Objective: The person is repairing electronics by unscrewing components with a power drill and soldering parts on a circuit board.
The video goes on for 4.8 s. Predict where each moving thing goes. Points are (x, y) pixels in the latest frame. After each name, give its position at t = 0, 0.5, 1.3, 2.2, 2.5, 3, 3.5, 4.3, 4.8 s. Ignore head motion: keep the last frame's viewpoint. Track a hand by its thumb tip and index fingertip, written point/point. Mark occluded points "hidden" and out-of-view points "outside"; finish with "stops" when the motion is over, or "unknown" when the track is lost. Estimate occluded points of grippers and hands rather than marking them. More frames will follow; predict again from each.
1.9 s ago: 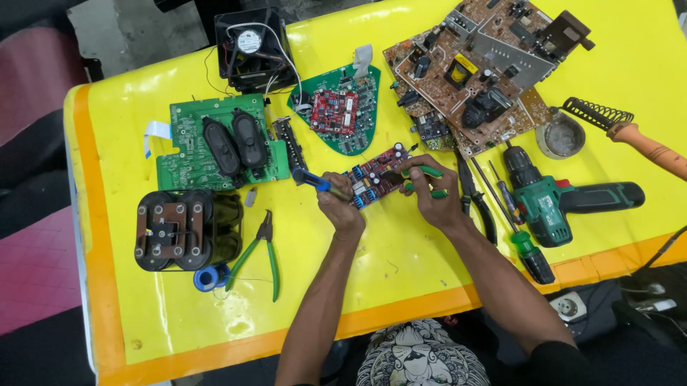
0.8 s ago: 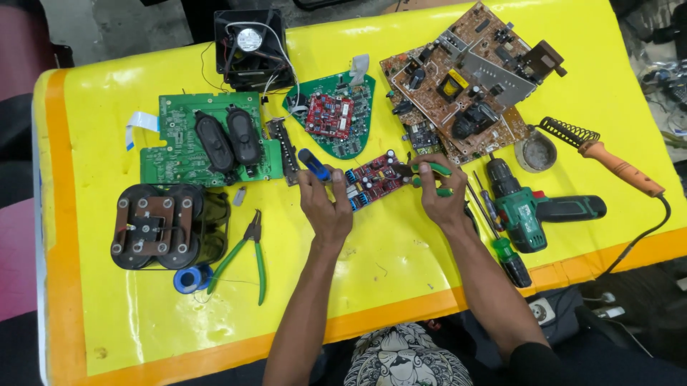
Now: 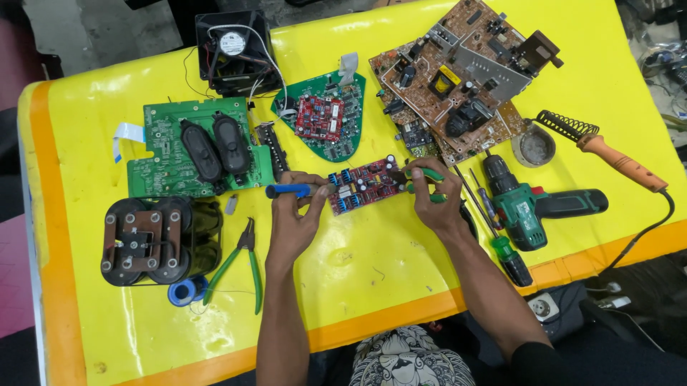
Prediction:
blue and silver desoldering pump: (301, 190) (307, 189) (331, 195) (271, 271) (275, 271) (266, 268) stops
pliers with green and yellow handles: (420, 182) (415, 183) (402, 187) (497, 202) (489, 203) (486, 209) (485, 199) stops
left hand: (324, 188)/(327, 182) (332, 186)/(335, 181) (353, 190)/(354, 184) (284, 258)/(284, 250) (281, 271)/(283, 250) (255, 279)/(277, 257) (255, 282)/(278, 244) (371, 212)/(340, 143) (368, 214)/(346, 170)
right hand: (418, 167)/(406, 168) (411, 170)/(398, 168) (395, 177)/(385, 173) (500, 213)/(486, 192) (504, 232)/(478, 205) (509, 254)/(483, 209) (548, 236)/(550, 205) (529, 215)/(536, 201) (548, 218)/(544, 189)

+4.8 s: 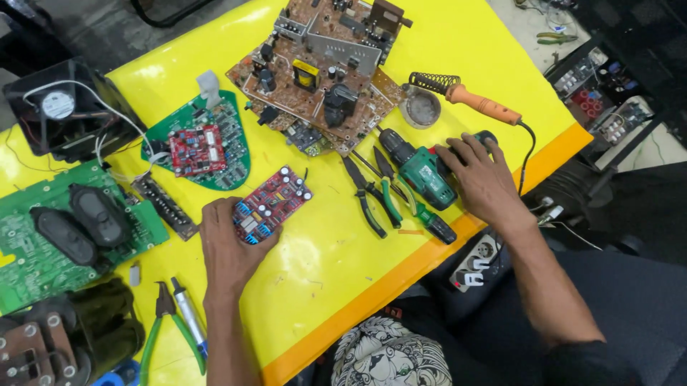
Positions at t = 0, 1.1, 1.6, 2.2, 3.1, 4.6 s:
red rectangular circuit board with blue potentiometers: (272, 205) (238, 207) (232, 214) (253, 210) (269, 204) (269, 204)
green and black cordless drill: (426, 175) (406, 215) (383, 228) (380, 220) (380, 217) (365, 225)
left hand: (281, 233)/(241, 199) (249, 234)/(191, 230) (245, 240)/(184, 242) (261, 235)/(208, 229) (276, 227)/(238, 198) (276, 228)/(239, 196)
right hand: (450, 176)/(438, 151) (391, 245)/(372, 229) (365, 260)/(348, 242) (364, 252)/(351, 238) (366, 243)/(360, 255) (350, 248)/(348, 249)

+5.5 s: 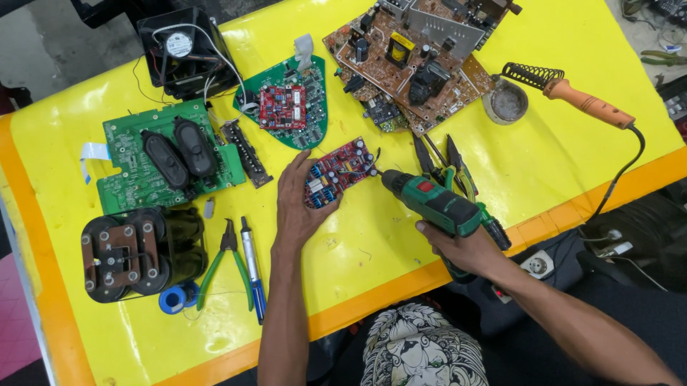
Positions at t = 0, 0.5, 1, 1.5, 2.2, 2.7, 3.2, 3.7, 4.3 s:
green and black cordless drill: (438, 203) (438, 205) (437, 205) (455, 195) (444, 185) (444, 179) stops
right hand: (426, 228)/(418, 203) (427, 229)/(419, 206) (425, 230)/(417, 209) (436, 214)/(432, 223) (422, 206)/(416, 213) (423, 200)/(418, 212) (420, 197)/(420, 216) (418, 196)/(422, 222) (419, 195)/(423, 223)

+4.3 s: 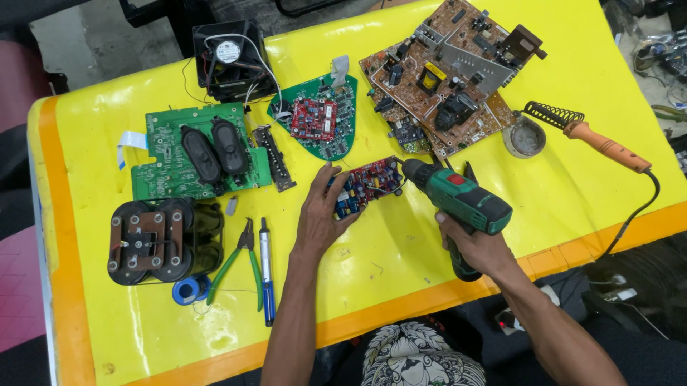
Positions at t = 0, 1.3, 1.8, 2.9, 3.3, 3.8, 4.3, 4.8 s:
red rectangular circuit board with blue potentiometers: (366, 187) (351, 181) (344, 176) (349, 173) (350, 173) (353, 173) stops
green and black cordless drill: (464, 196) (454, 202) (425, 211) (392, 237) (385, 234) stops
left hand: (361, 208)/(350, 174) (357, 206)/(316, 161) (332, 185)/(315, 161) (330, 189)/(328, 165) (330, 188)/(330, 165) (332, 189)/(332, 166) stops
right hand: (440, 214)/(440, 241) (432, 221)/(420, 223) (407, 230)/(397, 238) (381, 267)/(381, 263) (371, 263)/(381, 264) (370, 263)/(373, 253) (369, 264)/(369, 249) (367, 264)/(366, 251)

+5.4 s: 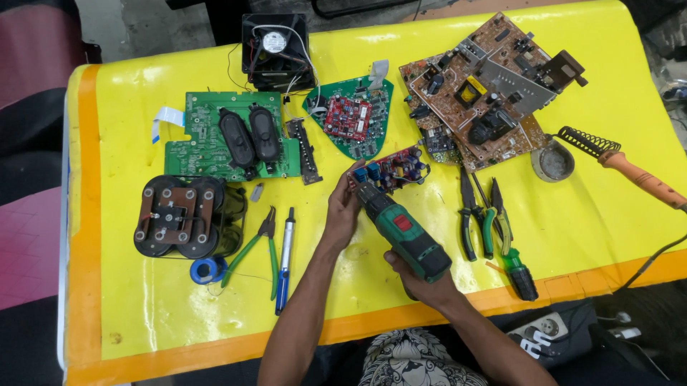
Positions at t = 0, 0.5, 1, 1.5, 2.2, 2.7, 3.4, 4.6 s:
green and black cordless drill: (405, 229) (422, 258) (411, 252) (406, 251) (391, 254) (389, 254) (389, 254) (448, 239)
left hand: (366, 187)/(364, 160) (345, 177)/(360, 160) (347, 179)/(359, 161) (345, 176)/(360, 160) (341, 182)/(347, 166) (341, 179)/(341, 168) (341, 180)/(342, 168) (337, 186)/(345, 174)
right hand: (392, 261)/(390, 261) (412, 285)/(409, 270) (403, 279)/(403, 274) (398, 277)/(401, 274) (390, 274)/(396, 267) (393, 280)/(394, 261) (394, 280)/(396, 262) (439, 265)/(433, 268)

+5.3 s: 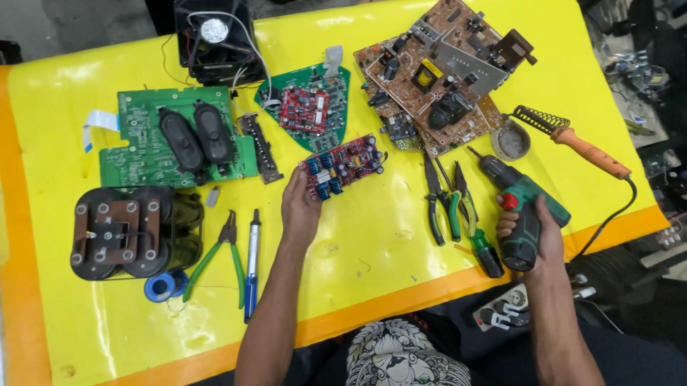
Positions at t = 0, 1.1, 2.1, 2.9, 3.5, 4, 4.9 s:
red rectangular circuit board with blue potentiometers: (342, 167) (342, 168) (345, 175) (348, 180) (343, 180) (345, 178) (350, 184)
left hand: (302, 179)/(308, 165) (302, 173)/(301, 161) (301, 181)/(309, 164) (302, 193)/(281, 162) (301, 195)/(285, 167) (306, 194)/(295, 167) (319, 207)/(316, 185)
right hand: (541, 195)/(498, 199) (513, 201)/(532, 225) (376, 173)/(382, 144) (381, 171)/(386, 173) (388, 194)/(380, 142) (383, 197)/(381, 144) (378, 182)/(394, 163)

